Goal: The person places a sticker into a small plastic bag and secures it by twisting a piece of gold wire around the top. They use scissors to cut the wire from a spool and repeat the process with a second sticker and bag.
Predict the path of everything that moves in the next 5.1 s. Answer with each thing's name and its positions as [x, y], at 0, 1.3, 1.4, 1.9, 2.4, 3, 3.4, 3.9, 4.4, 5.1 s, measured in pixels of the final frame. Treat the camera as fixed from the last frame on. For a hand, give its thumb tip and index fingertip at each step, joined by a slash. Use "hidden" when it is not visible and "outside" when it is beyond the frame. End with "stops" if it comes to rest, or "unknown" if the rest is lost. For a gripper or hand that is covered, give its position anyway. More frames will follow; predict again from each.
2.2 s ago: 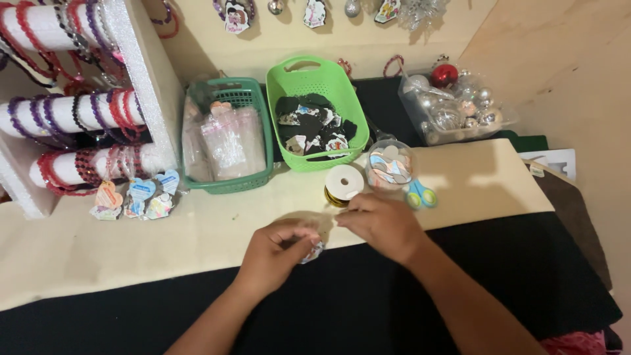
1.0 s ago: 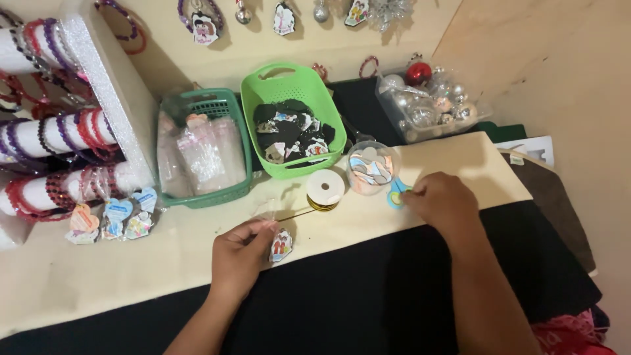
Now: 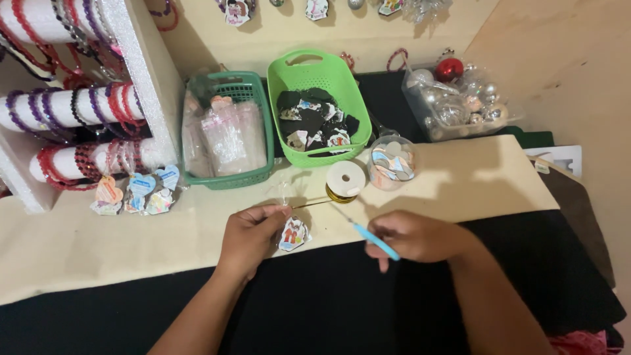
small clear plastic bag with cartoon sticker: [293, 233] [291, 235] [291, 234] [290, 233] [287, 231] [288, 232] [294, 238] [327, 259] [327, 249] [311, 249]
blue and green scissors: [367, 235] [330, 230] [330, 230] [329, 232] [333, 235] [441, 181] [431, 195] stops
piece of gold twist wire: [305, 205] [298, 207] [298, 208] [296, 207] [294, 203] [297, 204] [307, 213] [322, 236] [321, 230] [314, 229]
left hand: [287, 210]/[292, 214] [286, 214]/[291, 215] [286, 213]/[290, 215] [287, 212]/[290, 215] [282, 211]/[285, 212] [283, 212]/[287, 213] [294, 222]/[298, 219] [308, 253]/[314, 243] [310, 251]/[316, 239] [310, 237]/[313, 229]
right hand: [371, 247]/[373, 249] [330, 238]/[345, 261] [329, 237]/[345, 260] [327, 239]/[343, 261] [334, 252]/[340, 257] [435, 182]/[454, 191] [425, 178]/[434, 179] [332, 236]/[328, 244] [335, 230]/[331, 233] [323, 231]/[318, 229]

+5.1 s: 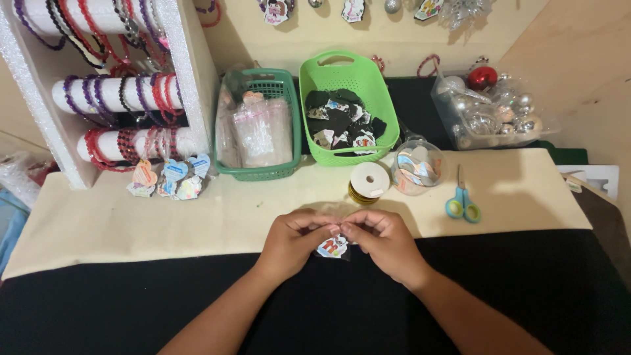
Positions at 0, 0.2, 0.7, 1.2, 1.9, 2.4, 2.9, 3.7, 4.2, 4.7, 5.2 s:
small clear plastic bag with cartoon sticker: [333, 246] [332, 248] [336, 249] [346, 247] [339, 253] [336, 254] [335, 244] [334, 250] [335, 246] [325, 241] [324, 242]
piece of gold twist wire: [337, 226] [337, 228] [341, 228] [354, 225] [345, 231] [343, 231] [340, 230] [339, 230] [341, 226] [334, 219] [335, 220]
left hand: [333, 233]/[337, 225] [331, 233]/[333, 227] [336, 237]/[333, 235] [336, 237]/[342, 229] [337, 238]/[343, 227] [334, 237]/[338, 230] [333, 235]/[335, 225] [334, 234]/[322, 202] [331, 230]/[317, 205] [324, 221]/[309, 203] [325, 221]/[311, 204]
right hand: [346, 229]/[341, 226] [345, 231]/[340, 232] [344, 234]/[342, 229] [352, 228]/[352, 224] [347, 236]/[348, 231] [346, 237]/[345, 232] [345, 236]/[345, 233] [349, 235]/[351, 233] [350, 229]/[352, 227] [440, 158]/[450, 151] [441, 157]/[445, 154]

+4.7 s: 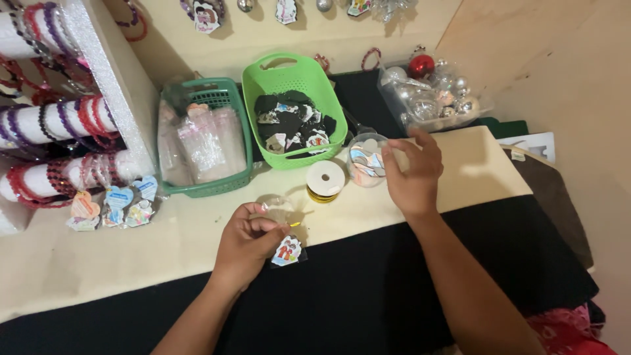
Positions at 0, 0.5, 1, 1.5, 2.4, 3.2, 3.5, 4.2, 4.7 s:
orange heart-shaped tag: hidden [392, 145] [340, 178] [330, 193] [313, 216] [309, 222] [309, 221] [306, 224] [303, 228]
right hand: [387, 151]/[395, 142] [388, 149]/[391, 147] [347, 188]/[352, 184] [323, 210]/[335, 200] [313, 223]/[307, 205] [309, 222]/[308, 210] [309, 224]/[307, 209] [307, 228]/[299, 213] [303, 235]/[295, 217]

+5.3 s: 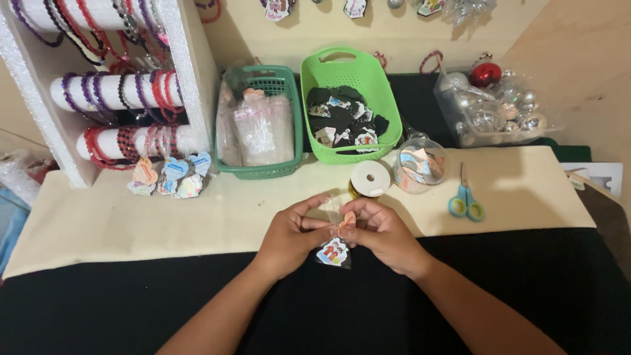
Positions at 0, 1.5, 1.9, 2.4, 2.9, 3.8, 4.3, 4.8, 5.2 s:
small clear plastic bag with cartoon sticker: [333, 249] [331, 242] [333, 244] [335, 243] [338, 245] [333, 250] [331, 277] [340, 291] [336, 245]
orange heart-shaped tag: [347, 223] [349, 219] [352, 217] [357, 223] [360, 223] [357, 227] [353, 251] [360, 255] [358, 219]
left hand: [332, 233]/[328, 197] [328, 226]/[320, 190] [328, 225]/[315, 191] [333, 226]/[323, 197] [333, 227]/[324, 199] [331, 230]/[324, 204] [333, 260]/[335, 219] [337, 279]/[344, 227] [335, 239]/[339, 229]
right hand: [343, 230]/[339, 215] [347, 222]/[347, 211] [347, 223]/[347, 211] [344, 231]/[339, 225] [343, 230]/[343, 228] [344, 234]/[343, 235] [347, 262]/[348, 263] [350, 276]/[345, 253] [350, 227]/[349, 218]

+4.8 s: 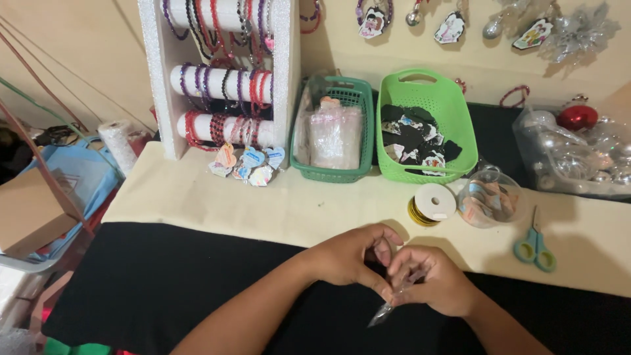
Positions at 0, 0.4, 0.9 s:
small clear plastic bag with cartoon sticker: [385, 310] [387, 263] [381, 254]
orange heart-shaped tag: [410, 279] [414, 243] [403, 242]
left hand: [386, 296]/[400, 247] [390, 256]/[394, 248] [385, 247]/[385, 242]
right hand: [396, 297]/[394, 273] [403, 249]/[404, 239] [409, 246]/[407, 234]

